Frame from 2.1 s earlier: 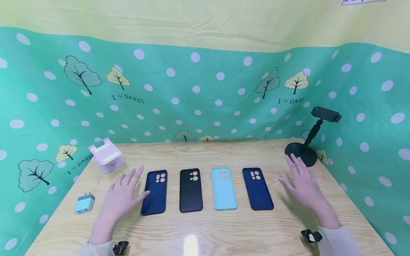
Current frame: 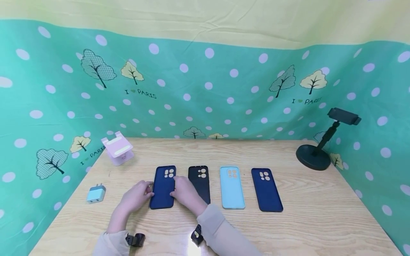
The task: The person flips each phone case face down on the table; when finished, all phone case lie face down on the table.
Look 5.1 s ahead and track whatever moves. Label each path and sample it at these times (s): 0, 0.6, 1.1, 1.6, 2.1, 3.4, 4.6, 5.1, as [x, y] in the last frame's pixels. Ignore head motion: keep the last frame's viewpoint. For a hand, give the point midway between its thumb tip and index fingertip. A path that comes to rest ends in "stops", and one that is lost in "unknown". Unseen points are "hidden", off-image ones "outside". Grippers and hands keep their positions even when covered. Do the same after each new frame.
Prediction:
right hand: [169, 187] [167, 190] [165, 189] [163, 189] [160, 189] [158, 184] [166, 187] [169, 190]

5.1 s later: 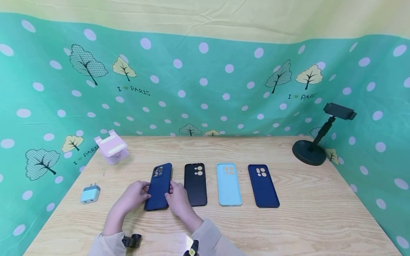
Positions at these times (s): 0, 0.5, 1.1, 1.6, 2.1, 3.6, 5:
black phone case: [195, 184] [195, 184] [195, 184] [195, 184] [195, 185] [192, 184] [181, 183]
left hand: [146, 192] [146, 192] [153, 182] [177, 178] [181, 180] [180, 178] [172, 174]
right hand: [165, 188] [163, 191] [179, 180] [199, 174] [201, 178] [200, 182] [186, 182]

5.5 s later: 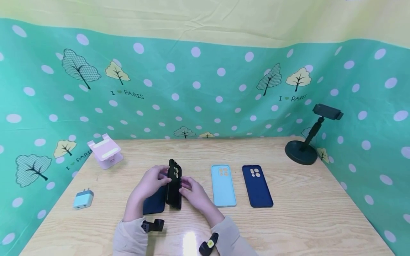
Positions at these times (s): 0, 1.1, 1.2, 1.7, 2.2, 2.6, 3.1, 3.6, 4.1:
black phone case: [174, 184] [177, 183] [178, 183] [181, 183] [182, 183] [184, 184] [184, 186] stops
left hand: [166, 174] [170, 174] [171, 175] [175, 181] [176, 185] [174, 185] stops
right hand: [176, 185] [177, 180] [177, 180] [178, 179] [180, 179] [185, 182] [189, 188] [190, 189] [192, 188]

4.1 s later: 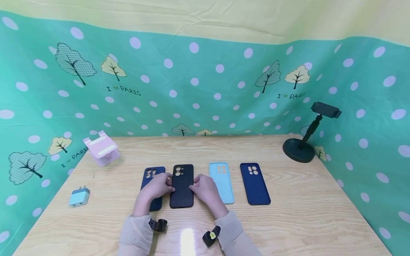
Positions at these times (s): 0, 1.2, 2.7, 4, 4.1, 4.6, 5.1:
light blue phone case: [221, 183] [221, 183] [212, 181] [205, 180] stops
left hand: [169, 184] [207, 180] [199, 175] [196, 172] [196, 172] [198, 170] [200, 171]
right hand: [190, 186] [227, 177] [215, 177] [208, 176] [207, 175] [208, 173] [207, 169]

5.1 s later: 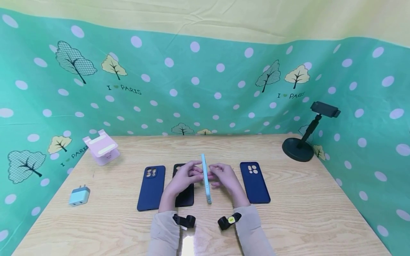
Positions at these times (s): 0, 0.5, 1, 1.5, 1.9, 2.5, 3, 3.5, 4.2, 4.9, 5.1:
light blue phone case: [206, 178] [208, 179] [211, 178] [214, 180] stops
left hand: [200, 170] [203, 172] [203, 175] [203, 178] [201, 178] [201, 178] [206, 175] [233, 176] [239, 179] stops
right hand: [207, 168] [205, 167] [209, 167] [216, 171] [219, 175] [219, 178] [229, 170] [260, 172] [261, 179] stops

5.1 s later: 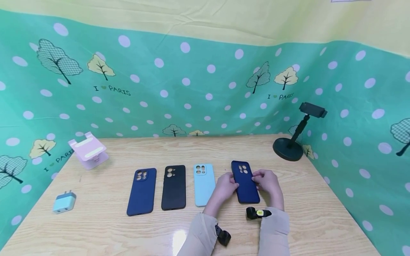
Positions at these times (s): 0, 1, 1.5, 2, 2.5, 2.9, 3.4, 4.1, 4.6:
navy blue phone case: [245, 182] [235, 181] [230, 180] [226, 180] [226, 180] [227, 180] [229, 180] [236, 182] [235, 183]
left hand: [234, 180] [227, 176] [224, 174] [222, 172] [224, 171] [223, 171] [225, 177] [225, 180] [224, 181]
right hand: [252, 179] [240, 180] [234, 181] [227, 180] [228, 178] [229, 172] [228, 172] [241, 179] [242, 182]

